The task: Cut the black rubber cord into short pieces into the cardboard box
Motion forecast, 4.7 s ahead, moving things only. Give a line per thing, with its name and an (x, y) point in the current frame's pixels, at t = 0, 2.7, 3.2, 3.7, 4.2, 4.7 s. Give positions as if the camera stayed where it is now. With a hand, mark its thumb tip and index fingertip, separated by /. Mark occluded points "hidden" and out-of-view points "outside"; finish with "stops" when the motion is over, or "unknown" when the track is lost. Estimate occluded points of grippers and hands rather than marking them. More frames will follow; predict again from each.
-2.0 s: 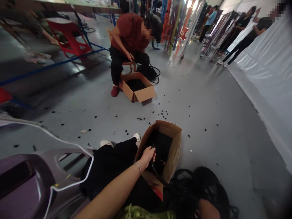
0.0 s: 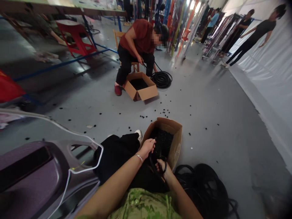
black rubber cord: (151, 162) (163, 164) (155, 166) (152, 162) (152, 167) (151, 167)
large black-handled scissors: (161, 161) hidden hidden hidden (165, 154) (165, 157)
left hand: (155, 139)/(156, 143) (155, 136)/(157, 139) (146, 131)/(148, 133) (156, 138)/(157, 141) (156, 140)/(158, 143) (162, 141)/(160, 144)

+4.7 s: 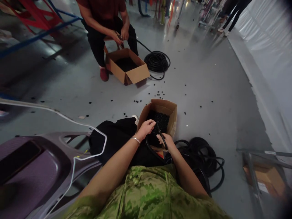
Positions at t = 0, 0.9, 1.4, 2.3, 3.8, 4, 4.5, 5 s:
left hand: (157, 122)/(155, 125) (156, 121)/(153, 125) (155, 123)/(153, 126) (155, 125)/(155, 127) (156, 127)/(156, 128) (155, 127)/(155, 129) (157, 129)/(157, 130) (157, 130)/(157, 131)

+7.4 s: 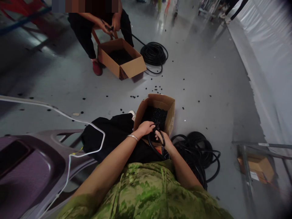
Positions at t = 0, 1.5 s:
right hand: (156, 131)/(155, 135) (155, 136)/(158, 144)

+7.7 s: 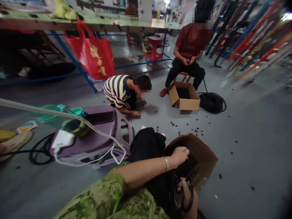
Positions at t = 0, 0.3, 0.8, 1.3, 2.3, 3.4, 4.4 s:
black rubber cord: (174, 181) (167, 177) (166, 185) (167, 184) (166, 184) (167, 188) (166, 189)
large black-handled scissors: (190, 186) (186, 186) (185, 187) (186, 183) (184, 188) stops
left hand: (188, 151)/(190, 156) (184, 155)/(185, 155) (187, 161)/(188, 163) (187, 162)/(186, 166) (187, 167)/(185, 170) (186, 168)/(186, 169) (185, 170)/(184, 171)
right hand: (184, 179)/(180, 183) (180, 181)/(178, 189) (182, 179)/(179, 188) (181, 177)/(179, 185) (180, 179)/(178, 187) (179, 180)/(177, 188) (181, 180)/(177, 191)

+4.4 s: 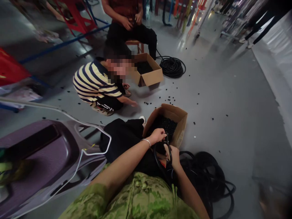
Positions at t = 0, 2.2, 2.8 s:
black rubber cord: (156, 157) (157, 145) (158, 141)
left hand: (166, 135)/(166, 136) (159, 120)/(160, 124) (162, 122)/(164, 125)

